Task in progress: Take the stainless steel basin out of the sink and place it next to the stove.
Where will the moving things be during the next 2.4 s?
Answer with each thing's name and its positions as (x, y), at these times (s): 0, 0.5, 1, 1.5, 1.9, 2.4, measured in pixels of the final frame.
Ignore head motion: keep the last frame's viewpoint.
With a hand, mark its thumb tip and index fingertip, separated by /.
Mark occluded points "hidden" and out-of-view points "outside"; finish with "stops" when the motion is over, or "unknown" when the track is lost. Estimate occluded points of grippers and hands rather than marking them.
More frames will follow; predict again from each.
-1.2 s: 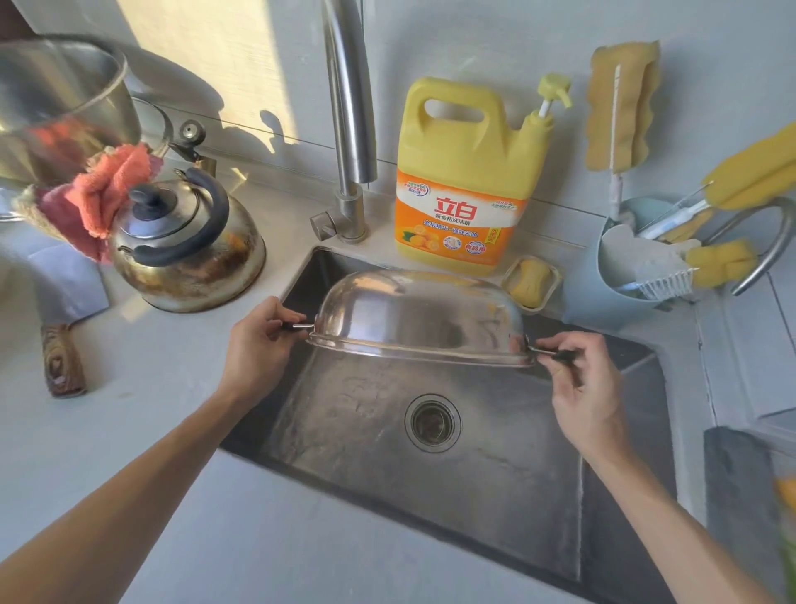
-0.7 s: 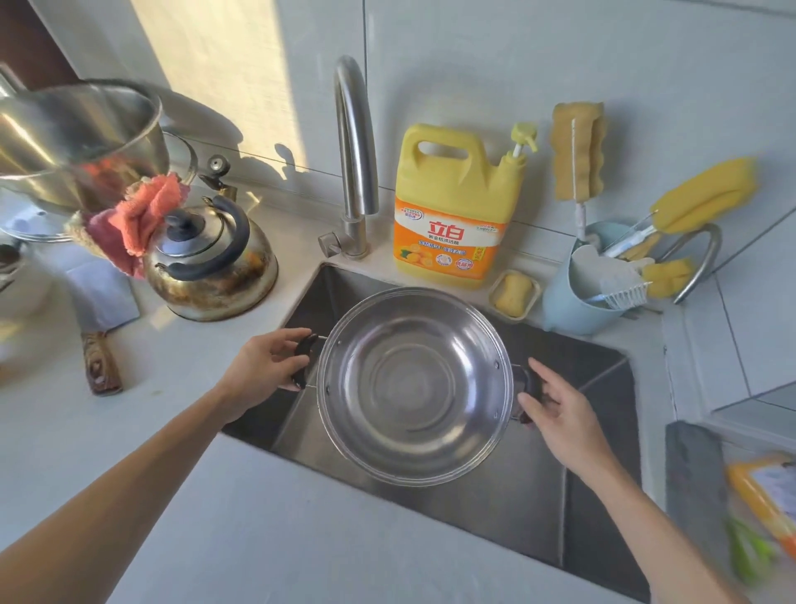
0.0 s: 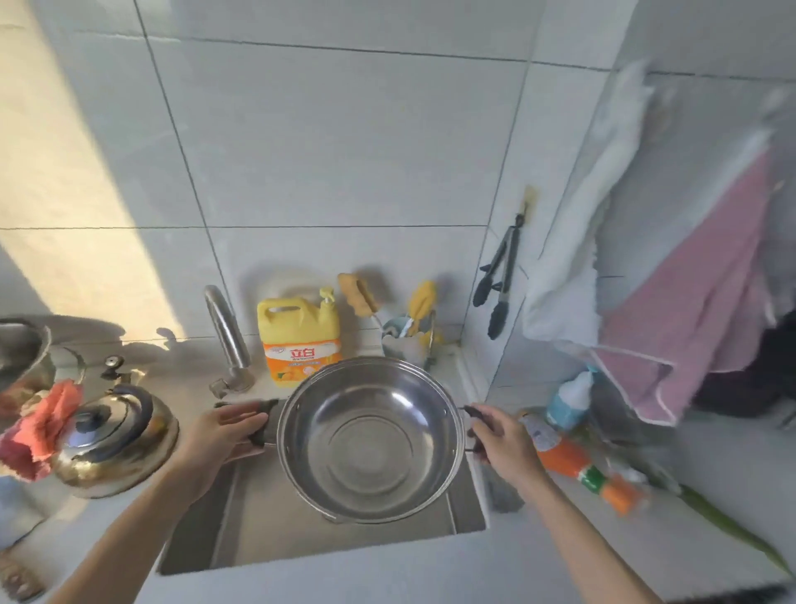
stainless steel basin with black handles: (371, 440) outside hidden hidden hidden hidden
left hand: (264, 424)/(268, 409) (610, 450)/(628, 442) outside unknown
right hand: (476, 423)/(470, 411) outside unknown

